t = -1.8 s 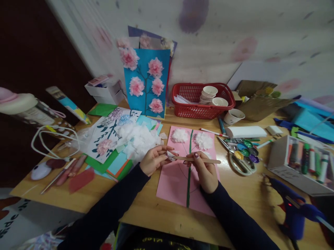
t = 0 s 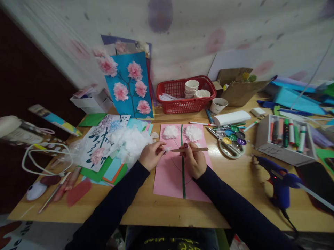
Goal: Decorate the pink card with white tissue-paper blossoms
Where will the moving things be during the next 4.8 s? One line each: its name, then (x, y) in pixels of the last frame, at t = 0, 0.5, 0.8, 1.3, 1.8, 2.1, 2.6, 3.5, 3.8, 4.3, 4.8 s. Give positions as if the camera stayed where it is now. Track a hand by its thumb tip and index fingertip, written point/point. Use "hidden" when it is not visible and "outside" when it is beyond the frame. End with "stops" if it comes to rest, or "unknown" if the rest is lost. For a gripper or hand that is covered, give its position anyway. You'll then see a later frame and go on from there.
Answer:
flat wooden craft stick: (188, 150) (183, 153) (181, 153) (180, 153) (186, 155) (192, 154) (183, 153) (180, 155) (181, 157) (188, 155) (185, 154)
left hand: (164, 153)/(168, 145) (165, 151)/(168, 142) (165, 151)/(167, 143) (164, 151)/(167, 143) (145, 152)/(150, 150) (133, 154)/(136, 152) (162, 169)/(163, 163) (162, 171)/(164, 165) (161, 170)/(165, 163) (163, 162)/(164, 158) (162, 163)/(169, 161)
right hand: (186, 145)/(180, 150) (179, 149)/(175, 153) (178, 149)/(175, 155) (176, 150)/(174, 155) (182, 152)/(177, 155) (189, 148)/(182, 155) (179, 150)/(176, 154) (176, 152)/(173, 156) (177, 154)/(173, 157) (187, 148)/(180, 155) (184, 145)/(180, 153)

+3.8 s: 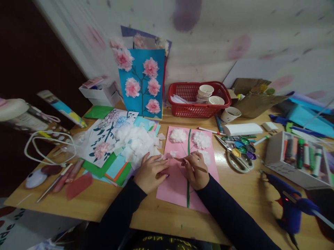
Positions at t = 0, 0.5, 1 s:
flat wooden craft stick: (190, 165) (199, 164) (196, 162)
left hand: (166, 174)/(171, 168) (171, 167)/(172, 163) (171, 168)/(178, 167)
right hand: (186, 161)/(181, 163) (199, 157)/(190, 162) (196, 153)/(190, 160)

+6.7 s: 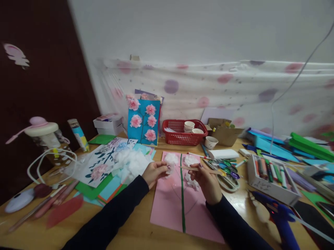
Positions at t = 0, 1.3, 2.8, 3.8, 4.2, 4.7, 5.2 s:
flat wooden craft stick: (198, 170) (198, 177) (198, 177) (192, 180) (183, 180) (180, 180) (175, 181)
small white tissue-paper piece: (171, 167) (178, 179) (179, 180) (169, 177) (169, 178) (168, 178) (166, 177)
left hand: (171, 168)/(169, 167) (177, 179)/(176, 177) (176, 180)/(176, 178) (163, 177)/(166, 176) (165, 178)/(167, 178) (164, 177)/(167, 177) (159, 182)/(166, 170)
right hand: (199, 166)/(192, 168) (195, 172)/(189, 177) (195, 172)/(189, 177) (189, 175)/(186, 179) (180, 178)/(178, 182) (177, 179)/(175, 181) (174, 180)/(173, 184)

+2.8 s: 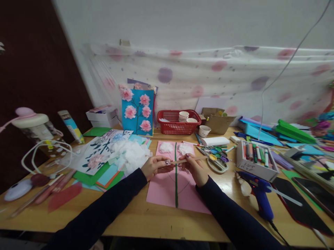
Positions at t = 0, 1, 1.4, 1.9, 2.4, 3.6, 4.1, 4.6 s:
flat wooden craft stick: (190, 160) (184, 162) (176, 164) (174, 164) (169, 164) (183, 160) (183, 160) (181, 157)
small white tissue-paper piece: (171, 162) (163, 161) (163, 163) (163, 163) (160, 162) (161, 162) (161, 162) hidden
small white tissue-paper piece: hidden hidden hidden hidden hidden hidden (142, 142) (161, 159)
left hand: (169, 163)/(170, 162) (158, 163)/(161, 162) (159, 163)/(162, 163) (159, 163)/(162, 163) (154, 167)/(161, 156) (134, 144)/(134, 140) (141, 145)/(146, 139) (161, 158)/(160, 155)
right hand: (187, 155)/(181, 160) (182, 158)/(179, 162) (173, 162)/(171, 165) (171, 163)/(169, 165) (167, 164)/(167, 168) (182, 155)/(178, 161) (181, 155)/(178, 161) (183, 153)/(177, 155)

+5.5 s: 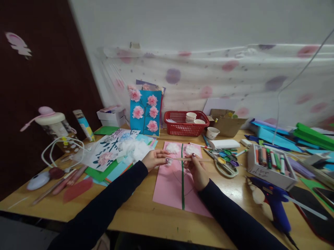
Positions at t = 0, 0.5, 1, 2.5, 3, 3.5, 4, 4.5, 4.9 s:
flat wooden craft stick: (190, 160) (187, 161) (188, 159) (187, 163) (185, 163) (183, 163) (189, 163) (196, 159) (196, 159)
small white tissue-paper piece: hidden hidden hidden hidden hidden hidden hidden (132, 141) (138, 146)
left hand: (170, 161)/(168, 155) (173, 165)/(171, 156) (171, 164)/(168, 154) (170, 162)/(169, 150) (170, 161)/(169, 150) (167, 160)/(167, 149) (155, 154)/(160, 146) (137, 141)/(139, 139) (142, 147)/(144, 148)
right hand: (192, 155)/(186, 158) (189, 156)/(183, 160) (192, 155)/(185, 158) (185, 159)/(181, 163) (183, 160)/(180, 164) (181, 161)/(178, 165) (187, 159)/(182, 163) (196, 153)/(189, 158) (195, 153)/(189, 159)

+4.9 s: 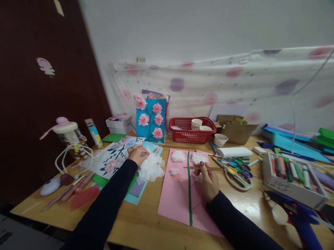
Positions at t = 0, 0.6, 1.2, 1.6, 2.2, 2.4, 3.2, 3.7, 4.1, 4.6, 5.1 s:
flat wooden craft stick: (203, 168) (202, 168) (199, 173) (199, 171) (198, 171) (198, 172) (197, 173) (197, 171) (195, 171) (191, 172) (190, 173)
small white tissue-paper piece: (144, 153) (158, 152) (176, 173) (175, 171) (177, 173) (176, 174) (176, 174) (177, 173) (174, 170) (175, 171) (175, 172)
left hand: (147, 154)/(149, 155) (157, 155)/(156, 155) (178, 172)/(177, 173) (176, 167)/(178, 175) (179, 173)/(178, 175) (179, 174)/(178, 175) (180, 176)/(179, 178) (178, 173)/(178, 174) (172, 170)/(172, 168) (172, 174)/(174, 173) (173, 173)/(175, 173)
right hand: (202, 162)/(195, 168) (201, 163)/(194, 168) (198, 167)/(190, 172) (199, 166)/(191, 171) (200, 166)/(193, 171) (198, 167)/(191, 172) (198, 167)/(191, 173) (198, 165)/(192, 170) (193, 167)/(188, 171) (187, 169)/(184, 174) (186, 170)/(183, 175)

